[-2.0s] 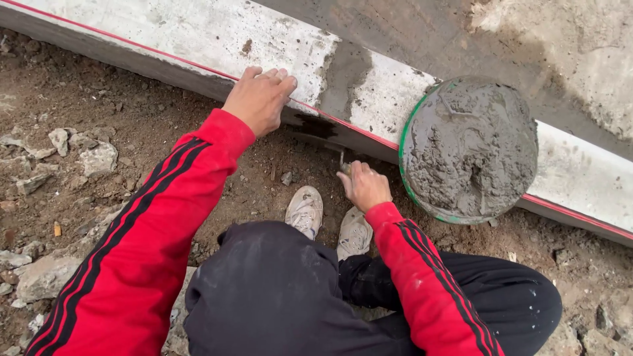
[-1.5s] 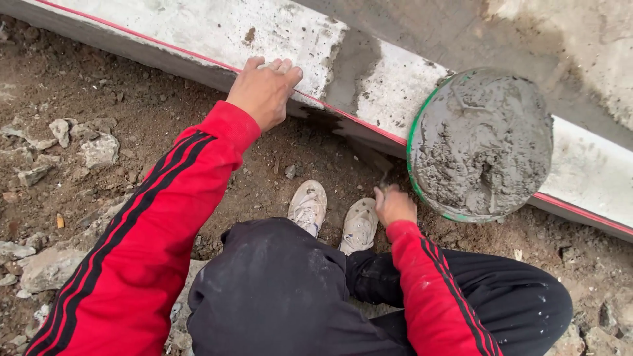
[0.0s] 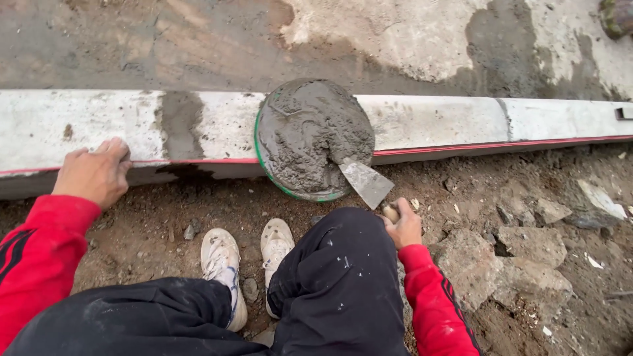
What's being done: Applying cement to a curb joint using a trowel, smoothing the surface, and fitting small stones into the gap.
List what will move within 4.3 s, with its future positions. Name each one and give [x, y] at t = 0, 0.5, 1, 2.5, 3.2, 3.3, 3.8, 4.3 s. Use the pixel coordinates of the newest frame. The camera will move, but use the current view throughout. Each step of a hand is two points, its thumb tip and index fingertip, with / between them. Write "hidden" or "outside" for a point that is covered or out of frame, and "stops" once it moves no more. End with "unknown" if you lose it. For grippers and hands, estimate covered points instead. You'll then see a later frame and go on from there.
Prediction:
metal trowel with wooden handle: [372, 189] [383, 177] [353, 170] [254, 180] [220, 179] [222, 176] [246, 176] [218, 186]
red string line: [99, 165] [120, 162] [138, 159] [100, 155] [100, 156] [97, 155] [104, 157] [104, 158]
right hand: [387, 216]/[391, 213] [381, 205]/[398, 193] [363, 208]/[368, 182] [263, 209]/[265, 200] [230, 198]/[242, 191] [230, 196]/[244, 190] [257, 198]/[268, 198] [238, 210]/[244, 205]

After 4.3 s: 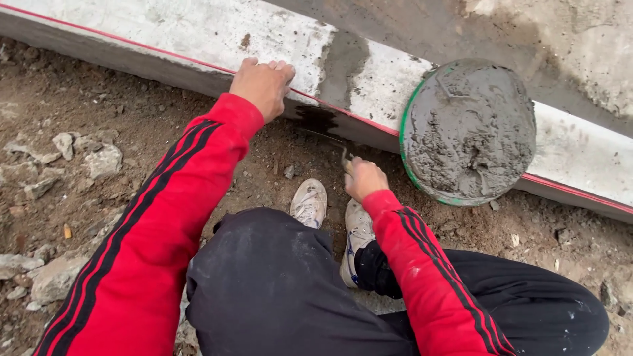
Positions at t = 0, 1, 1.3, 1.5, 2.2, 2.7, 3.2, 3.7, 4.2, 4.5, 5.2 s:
metal trowel with wooden handle: [338, 145] [367, 158] [352, 200] [357, 181] [324, 122] [322, 140] [370, 159] [329, 126] [390, 121] [337, 144] [365, 158]
red string line: [263, 82] [254, 112] [251, 129] [253, 134] [249, 150] [248, 153] stops
left hand: [275, 90]/[285, 81] [279, 120]/[282, 109] [274, 138]/[269, 132] [271, 138]/[268, 140] [265, 154]/[265, 157] [267, 160]/[263, 161] [263, 158]/[261, 158] [258, 164]/[257, 164] [261, 161]/[260, 160] stops
right hand: [349, 176]/[355, 173] [371, 193]/[383, 192] [369, 235]/[382, 232] [384, 232]/[384, 221] [330, 147]/[332, 149] [339, 144]/[342, 147] [394, 214]/[404, 198] [344, 160]/[354, 154] [403, 185]/[409, 167] [350, 182]/[358, 171] [381, 201]/[388, 184]

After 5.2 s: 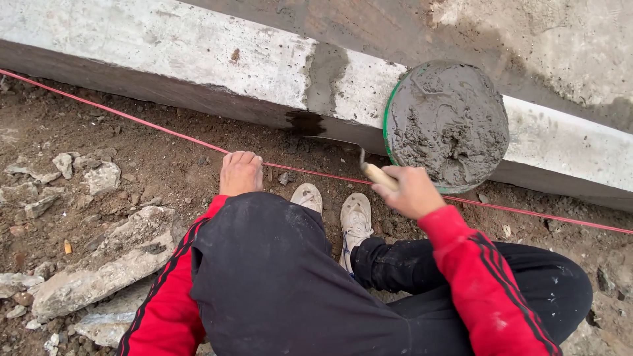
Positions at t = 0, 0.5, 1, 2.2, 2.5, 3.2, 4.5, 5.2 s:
metal trowel with wooden handle: [356, 149] [348, 133] [530, 161] [514, 174] [529, 144] [337, 165] [318, 131] [323, 143]
right hand: [375, 188]/[380, 173] [363, 171]/[368, 161] [552, 225]/[575, 203] [508, 221]/[536, 209] [535, 195]/[564, 173] [361, 208]/[370, 191] [331, 165]/[342, 160] [332, 169]/[343, 168]

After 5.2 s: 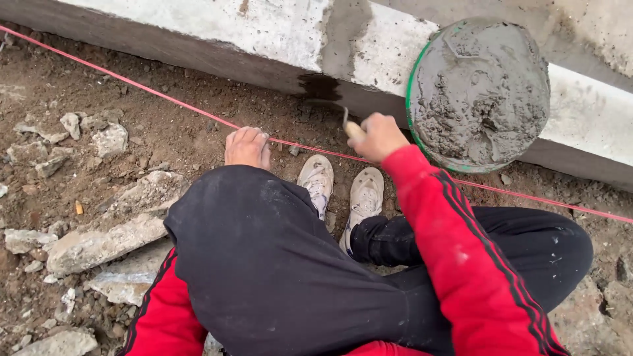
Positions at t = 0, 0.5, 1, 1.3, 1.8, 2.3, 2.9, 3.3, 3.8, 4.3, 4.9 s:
metal trowel with wooden handle: [341, 111] [387, 98] [330, 109] [338, 107] [346, 94] [340, 122] [350, 102] [562, 114] [515, 184] [502, 188] [497, 174]
left hand: [267, 147]/[267, 139] [268, 146]/[268, 137] [266, 149]/[266, 141] [267, 149]/[268, 140] [267, 148]/[267, 140] [267, 154]/[267, 144] [268, 149]/[269, 139] [268, 148]/[270, 137] [266, 148]/[266, 136] [267, 147]/[265, 135] [272, 160]/[271, 144]
right hand: [349, 140]/[362, 140] [403, 144]/[406, 142] [338, 143]/[346, 133] [352, 140]/[357, 130] [363, 134]/[370, 119] [348, 154]/[359, 148] [352, 136]/[368, 130] [577, 191]/[609, 164] [535, 238]/[548, 224] [503, 220]/[514, 219] [492, 217]/[510, 214]

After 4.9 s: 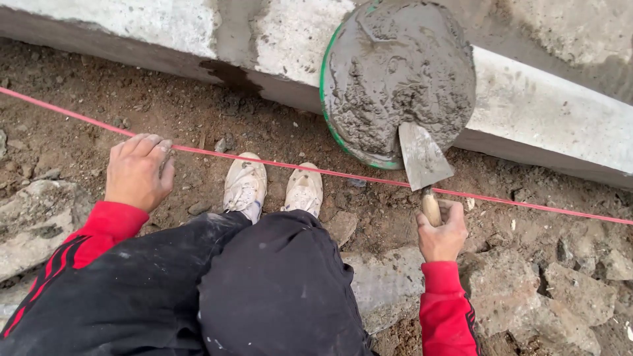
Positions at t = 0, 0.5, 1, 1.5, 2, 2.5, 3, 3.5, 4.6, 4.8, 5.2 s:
metal trowel with wooden handle: [425, 165] [422, 181] [346, 209] [283, 128] [282, 113] [280, 124] [287, 110] [269, 112] [263, 107] [270, 104] [274, 98]
red string line: [144, 140] [140, 132] [107, 51] [160, 59] stops
left hand: [171, 161]/[169, 142] [169, 153]/[169, 134] [144, 76]/[147, 87] [148, 244]/[142, 245] [158, 262]/[141, 286] [171, 260]/[140, 288] [174, 266]/[144, 284] [178, 266]/[146, 284] [177, 265]/[143, 283] [176, 266]/[148, 280] [181, 273]/[145, 294]
right hand: [421, 212]/[437, 207] [396, 219]/[417, 217] [360, 233]/[364, 222] [311, 157]/[313, 146] [298, 151]/[303, 139] [296, 156]/[300, 149] [302, 143]/[305, 140] [283, 143]/[291, 142] [285, 136]/[290, 130] [287, 131]/[292, 131] [291, 130]/[298, 128]

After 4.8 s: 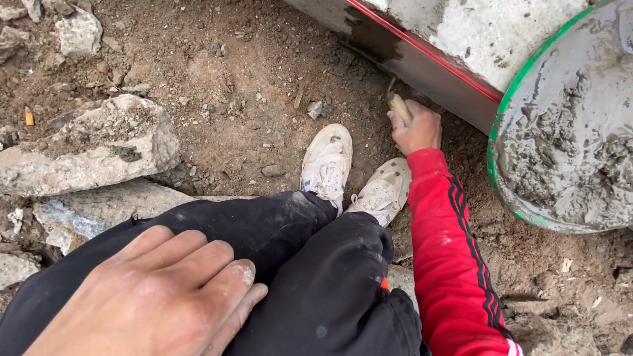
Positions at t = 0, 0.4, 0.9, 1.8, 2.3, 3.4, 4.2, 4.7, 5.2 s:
metal trowel with wooden handle: [386, 75] [402, 73] [390, 80] [377, 98] [384, 85] [391, 80] [408, 98] [373, 78] [371, 85]
left hand: [261, 283]/[226, 288] [264, 292]/[218, 302] [259, 294]/[213, 302] [263, 296]/[215, 307] [258, 293]/[234, 284] [262, 295]/[222, 296] [268, 297]/[220, 311] [263, 299]/[221, 303] [264, 295]/[221, 302]
right hand: [392, 114]/[398, 115] [406, 120]/[415, 120] [391, 124]/[400, 127] [387, 143]/[397, 136] [389, 126]/[397, 123] [397, 125]/[405, 125] [409, 148]/[413, 142] [381, 128]/[393, 117] [375, 131]/[386, 128]

